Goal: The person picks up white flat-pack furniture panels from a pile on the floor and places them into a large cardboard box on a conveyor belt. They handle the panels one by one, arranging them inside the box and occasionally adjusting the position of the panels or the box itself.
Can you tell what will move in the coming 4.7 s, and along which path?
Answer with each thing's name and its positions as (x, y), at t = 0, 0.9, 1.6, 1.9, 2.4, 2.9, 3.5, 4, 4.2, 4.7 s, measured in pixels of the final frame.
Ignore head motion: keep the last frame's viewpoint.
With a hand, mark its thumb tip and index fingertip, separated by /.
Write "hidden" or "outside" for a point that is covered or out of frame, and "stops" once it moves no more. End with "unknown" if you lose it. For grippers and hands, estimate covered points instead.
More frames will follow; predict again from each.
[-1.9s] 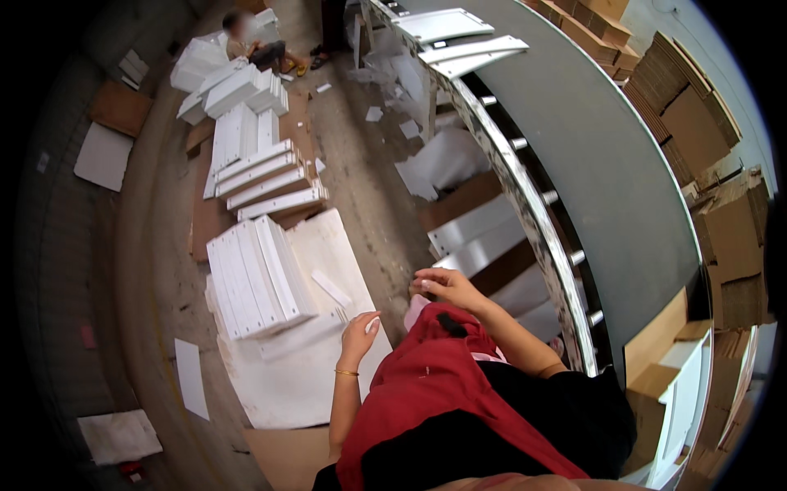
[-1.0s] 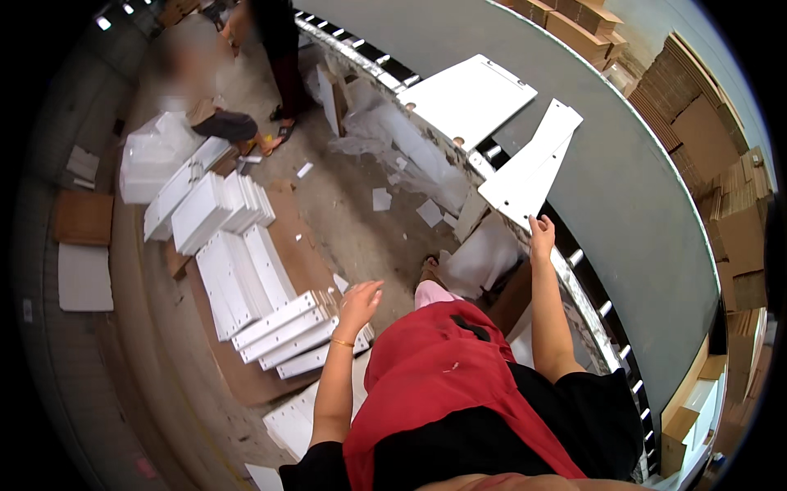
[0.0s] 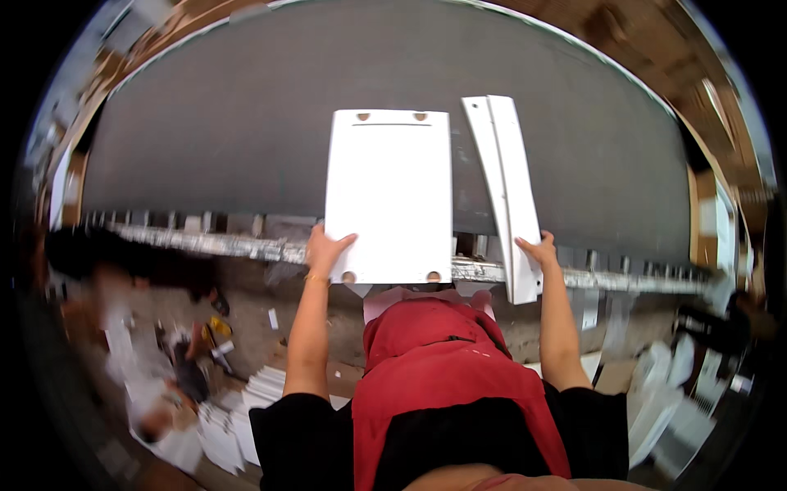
long white board with holes: (516, 196) (605, 350) (635, 422) (652, 419) (690, 371) (733, 276) (727, 239) (723, 241) (719, 238) (711, 235)
second long white board: (494, 190) (600, 343) (631, 412) (659, 393) (687, 367) (735, 284) (722, 248) (715, 257) (712, 253) (709, 253)
white door panel with hinge holes: (390, 196) (441, 212) (662, 304) (683, 300) (680, 258) (667, 246) (675, 250) stops
left hand: (351, 238)/(326, 227) (377, 273)/(367, 240) (635, 329)/(635, 312) (668, 314)/(667, 300) (671, 272)/(667, 263) (669, 245)/(668, 235) (710, 241)/(721, 223) (707, 253)/(710, 236) (704, 259)/(708, 241) (706, 251)/(707, 234)
right hand: (515, 241)/(542, 233) (558, 366)/(563, 362) (593, 431)/(592, 433) (618, 430)/(616, 432) (671, 391)/(672, 390) (731, 311)/(733, 304) (724, 241)/(720, 235) (718, 255)/(719, 240) (715, 266)/(716, 253) (717, 242)/(716, 237)

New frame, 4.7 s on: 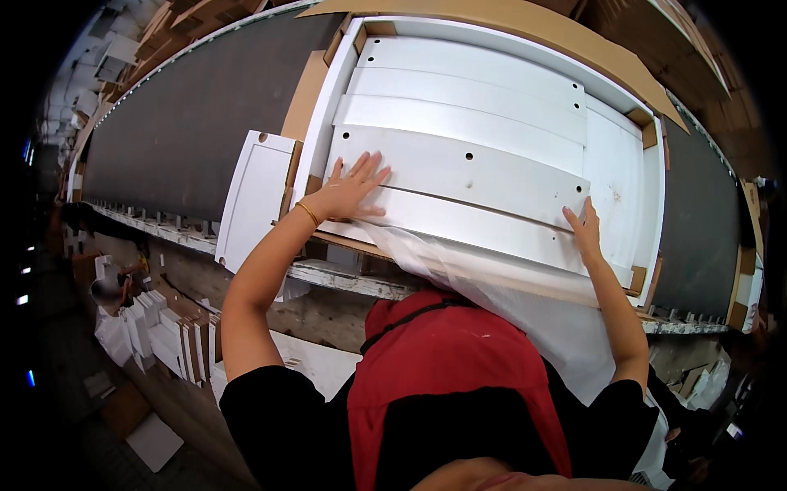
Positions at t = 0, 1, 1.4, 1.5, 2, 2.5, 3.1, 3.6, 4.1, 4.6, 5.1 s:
long white board with holes: (465, 172) (453, 175) (448, 174) (451, 171) (460, 172) (461, 169) (454, 169) (454, 169) (454, 169) (444, 171) (433, 172)
second long white board: (455, 222) (435, 214) stops
left hand: (381, 210)/(388, 168) (361, 128)/(340, 110) (351, 155)/(328, 149) (339, 174)/(325, 175) (307, 175)/(294, 167) (306, 177)/(301, 169) (295, 183)/(296, 177) (299, 181)/(299, 174) (347, 197)/(330, 166) (419, 175)/(429, 147) (411, 213)/(417, 186)
right hand: (569, 207)/(585, 199) (544, 218)/(568, 193) (543, 216)/(568, 191) (545, 212)/(570, 188) (341, 154)/(359, 119) (371, 148)/(388, 117) (332, 201)/(325, 180) (315, 204)/(313, 173) (477, 170)/(495, 143) (454, 195)/(462, 158) (556, 242)/(558, 206)

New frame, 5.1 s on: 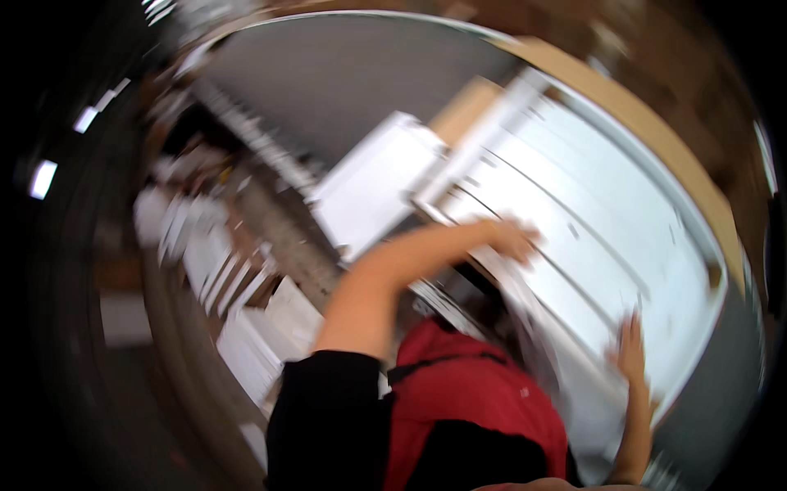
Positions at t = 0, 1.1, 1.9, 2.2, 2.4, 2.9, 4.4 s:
white door panel with hinge holes: (373, 184) (373, 184) (373, 184) (373, 184) (378, 177) (388, 192) (623, 242)
translucent foam wrapping sheet: (559, 368) (565, 391) (601, 236) (590, 223) stops
left hand: (524, 264)/(536, 245) (496, 327)/(502, 318) (565, 164)/(558, 149) (378, 143)/(369, 133) (337, 186)/(323, 176) (337, 219)/(329, 229) (471, 133)/(465, 128)
right hand: (613, 348)/(630, 317) (565, 486)/(572, 452) (692, 268)/(692, 262) (650, 342)/(644, 315) (494, 355)/(484, 334) (389, 219)/(419, 224) (642, 288)/(658, 294)

